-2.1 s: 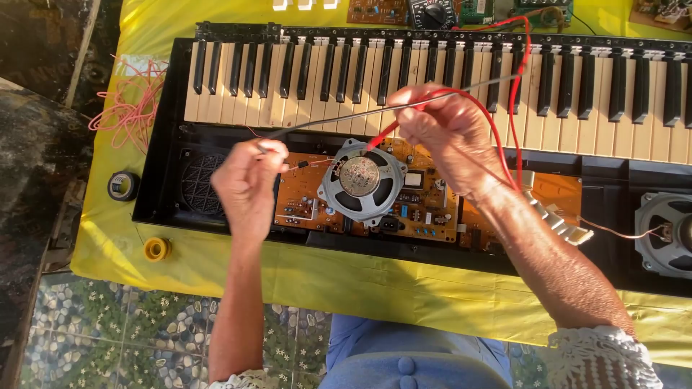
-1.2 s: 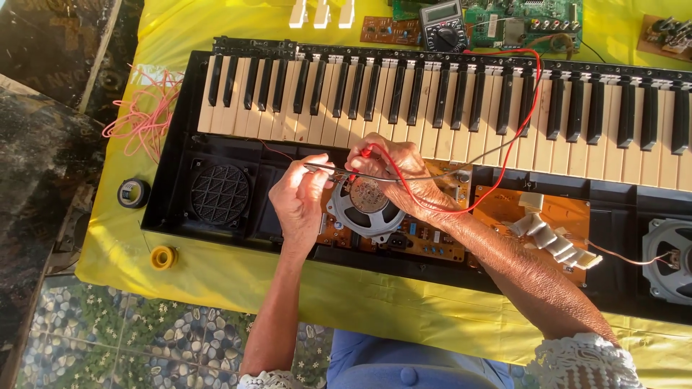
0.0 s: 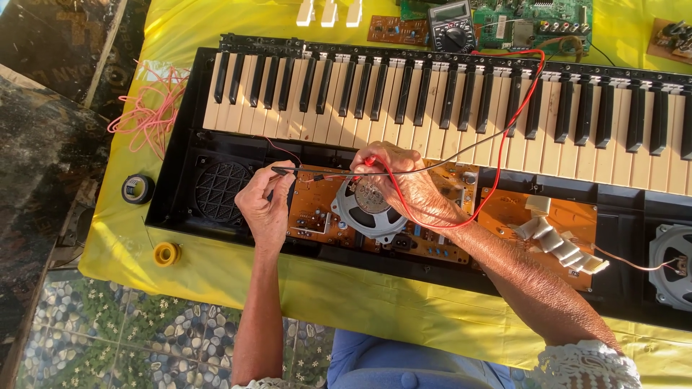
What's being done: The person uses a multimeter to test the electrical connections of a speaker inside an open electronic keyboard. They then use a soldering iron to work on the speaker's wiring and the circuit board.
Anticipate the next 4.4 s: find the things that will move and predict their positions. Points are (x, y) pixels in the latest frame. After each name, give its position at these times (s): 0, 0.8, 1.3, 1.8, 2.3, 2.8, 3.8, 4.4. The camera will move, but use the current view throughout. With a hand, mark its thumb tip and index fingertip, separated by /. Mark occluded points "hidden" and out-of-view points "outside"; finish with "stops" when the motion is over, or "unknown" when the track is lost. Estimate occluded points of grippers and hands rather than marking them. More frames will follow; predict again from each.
black multimeter probe: (280, 171) (284, 176) (282, 177) (283, 179) (281, 180) (283, 181) (281, 179) (271, 185)
right hand: (354, 171)/(349, 167) (352, 176)/(349, 173) (354, 176)/(351, 172) (354, 175)/(352, 169) (355, 181)/(354, 174) (350, 185)/(347, 182) (348, 188)/(348, 187) (350, 178)/(349, 173)

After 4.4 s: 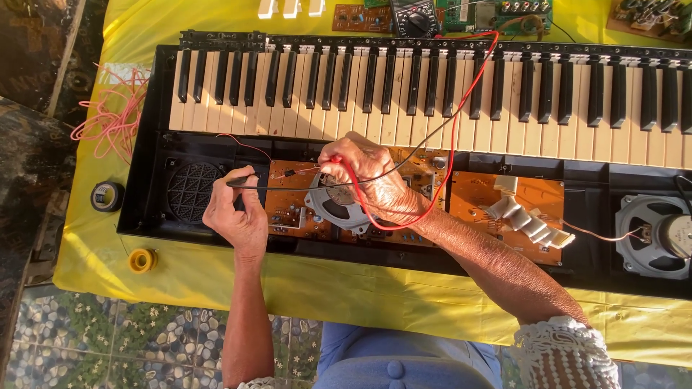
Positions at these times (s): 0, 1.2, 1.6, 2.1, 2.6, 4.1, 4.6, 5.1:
black multimeter probe: (236, 185) (248, 181) (240, 184) (245, 179) (244, 179) (245, 182) (244, 182) (255, 178)
left hand: (248, 174)/(249, 172) (264, 170)/(265, 174) (252, 173)/(259, 172) (257, 168)/(265, 171) (256, 170)/(258, 174) (256, 175)/(252, 169) (258, 174)/(257, 177) (263, 175)/(258, 169)
right hand: (313, 172)/(313, 166) (319, 176)/(319, 171) (329, 166)/(328, 172) (339, 160)/(318, 174) (325, 173)/(320, 168) (317, 172)/(313, 170) stops

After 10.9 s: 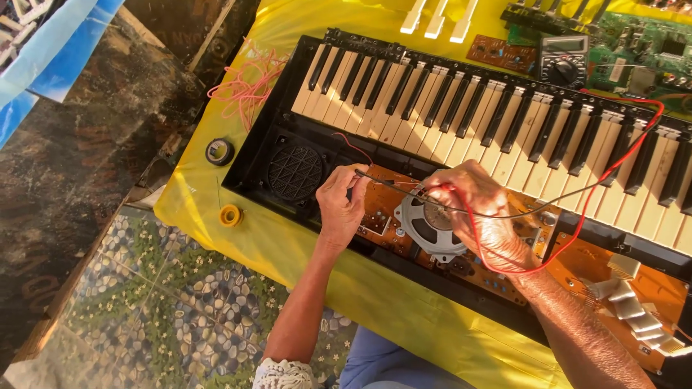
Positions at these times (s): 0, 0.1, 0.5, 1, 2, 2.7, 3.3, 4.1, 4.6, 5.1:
red multimeter probe: (442, 188) (447, 187) (450, 184) (471, 180) (474, 176) (447, 189) (465, 171) (438, 178) stops
black multimeter probe: (359, 174) (358, 175) (356, 180) (416, 199) (404, 200) (396, 207) (385, 178) (358, 159) stops
left hand: (366, 177)/(365, 169) (368, 177)/(365, 171) (367, 173)/(367, 169) (431, 201)/(436, 198) (420, 195)/(424, 195) (423, 197)/(421, 195) (384, 177)/(395, 181) (366, 162)/(367, 158) (354, 166)/(358, 161) (357, 167)/(363, 165)
right hand: (429, 189)/(425, 189) (431, 187)/(427, 183) (434, 186)/(433, 183) (475, 167)/(467, 173) (470, 176)/(460, 169) (455, 186)/(445, 184) (452, 172)/(450, 166) (421, 185)/(421, 178) stops

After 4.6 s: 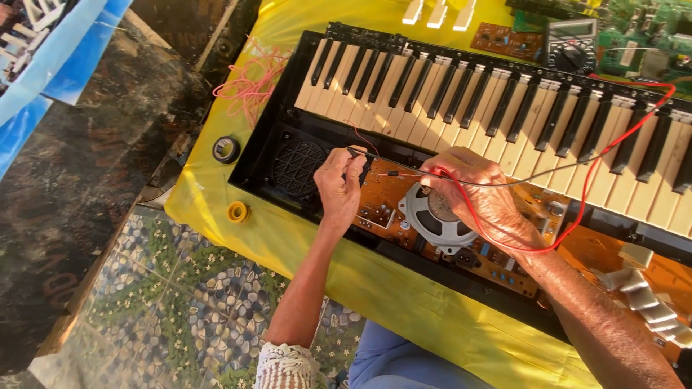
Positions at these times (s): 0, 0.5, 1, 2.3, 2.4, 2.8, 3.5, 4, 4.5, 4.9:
red multimeter probe: (436, 172) (437, 169) (435, 171) (432, 166) (434, 165) (426, 169) (442, 163) (668, 209) outside outside
black multimeter probe: (355, 152) (359, 155) (359, 158) (354, 159) (354, 159) (353, 158) (358, 158) (461, 199) outside outside
left hand: (357, 158)/(361, 154) (360, 160)/(366, 158) (362, 160)/(365, 162) (360, 160)/(363, 158) (359, 160)/(364, 159) (362, 159)/(365, 157) (370, 160)/(368, 163) (483, 203)/(470, 203) outside outside
right hand: (424, 177)/(420, 171) (423, 173)/(421, 166) (423, 175)/(418, 168) (423, 168)/(422, 170) (432, 162)/(424, 164) (416, 173)/(419, 178) (436, 163)/(441, 165) (684, 200)/(635, 197) outside outside

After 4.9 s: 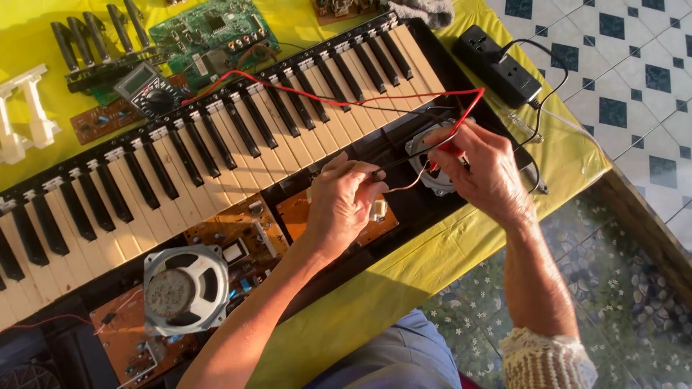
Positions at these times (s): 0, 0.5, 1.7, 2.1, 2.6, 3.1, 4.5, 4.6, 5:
black multimeter probe: (374, 174) (380, 171) (384, 172) stops

